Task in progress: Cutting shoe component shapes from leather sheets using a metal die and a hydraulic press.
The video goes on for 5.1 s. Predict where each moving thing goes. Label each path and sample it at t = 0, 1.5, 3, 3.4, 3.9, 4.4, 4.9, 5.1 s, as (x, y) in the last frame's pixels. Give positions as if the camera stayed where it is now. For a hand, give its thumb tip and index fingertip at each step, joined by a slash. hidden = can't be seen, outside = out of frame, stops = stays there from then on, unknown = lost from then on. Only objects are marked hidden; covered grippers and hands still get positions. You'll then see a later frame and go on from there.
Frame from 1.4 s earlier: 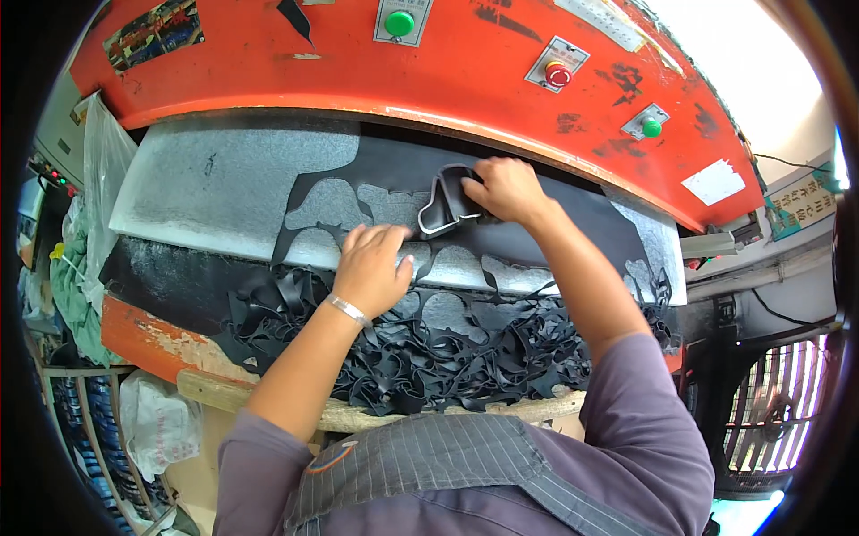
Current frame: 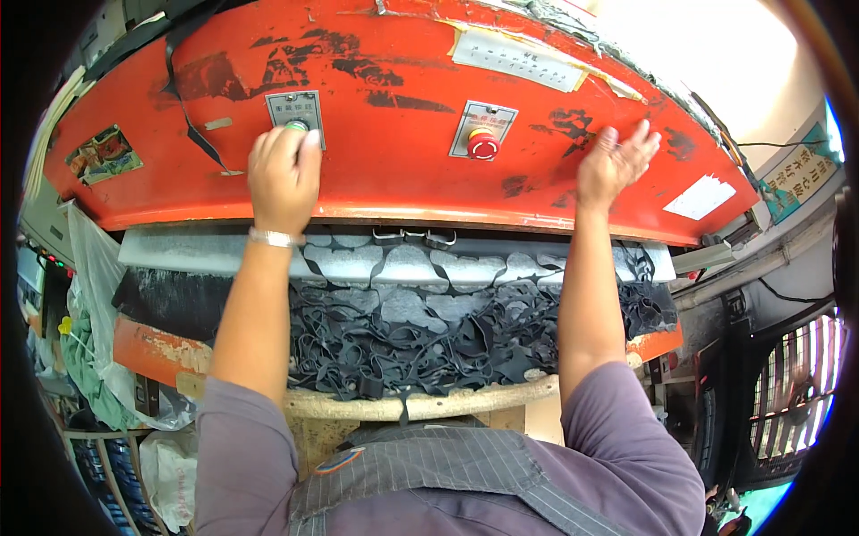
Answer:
metal cutting die: (413, 237) (441, 184) (468, 239) (468, 239) (468, 239) (476, 233) (521, 230) (523, 236)
left hand: (313, 141)/(303, 154) (384, 359)/(392, 333) (289, 129)/(292, 140) (407, 372)/(395, 373) (415, 391)/(406, 392) (403, 377)/(400, 368) (495, 262)/(480, 226) (498, 260)/(490, 235)
right hand: (605, 134)/(643, 128) (449, 183)/(447, 171) (592, 157)/(602, 157) (469, 381)/(472, 355) (466, 360)/(466, 340) (466, 221)/(458, 217) (540, 230)/(539, 222) (548, 262)/(548, 229)

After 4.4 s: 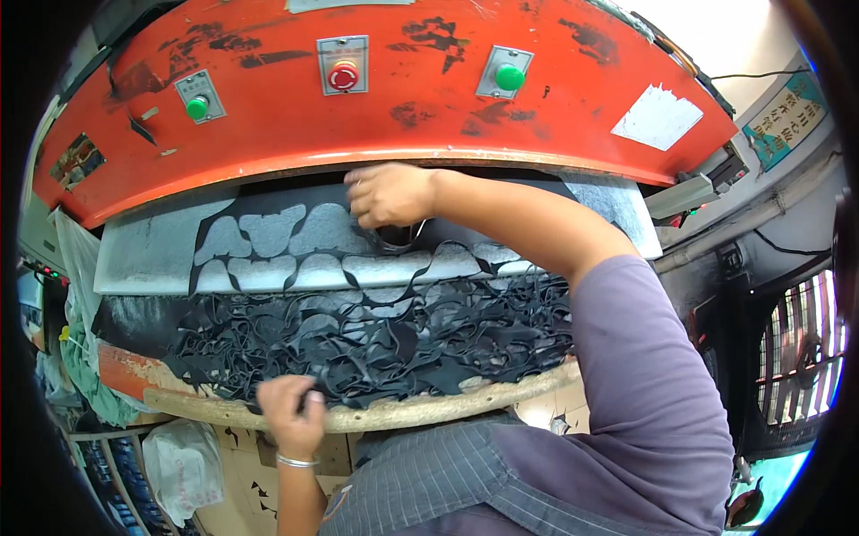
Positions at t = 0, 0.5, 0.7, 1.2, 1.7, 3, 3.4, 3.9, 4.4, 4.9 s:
metal cutting die: (396, 230) (460, 218) (465, 224) (459, 222) (463, 236) (434, 215) (426, 219) (498, 196) (504, 207) (509, 209)
left hand: (316, 393)/(312, 385) (425, 260)/(404, 220) (429, 256)/(418, 229) (425, 255)/(420, 236) (219, 176)/(219, 173) (450, 371)/(443, 356) (497, 292)/(493, 285) (465, 222)/(454, 201) (463, 230)/(449, 192) (465, 232)/(454, 192)
right hand: (385, 217)/(376, 213) (483, 216)/(484, 206) (495, 252)/(495, 214) (494, 253)/(491, 216) (525, 178)/(548, 148) (420, 203)/(417, 203) (433, 235)/(413, 220) (497, 168)/(510, 166) (510, 244)/(520, 200) (518, 248)/(526, 202)

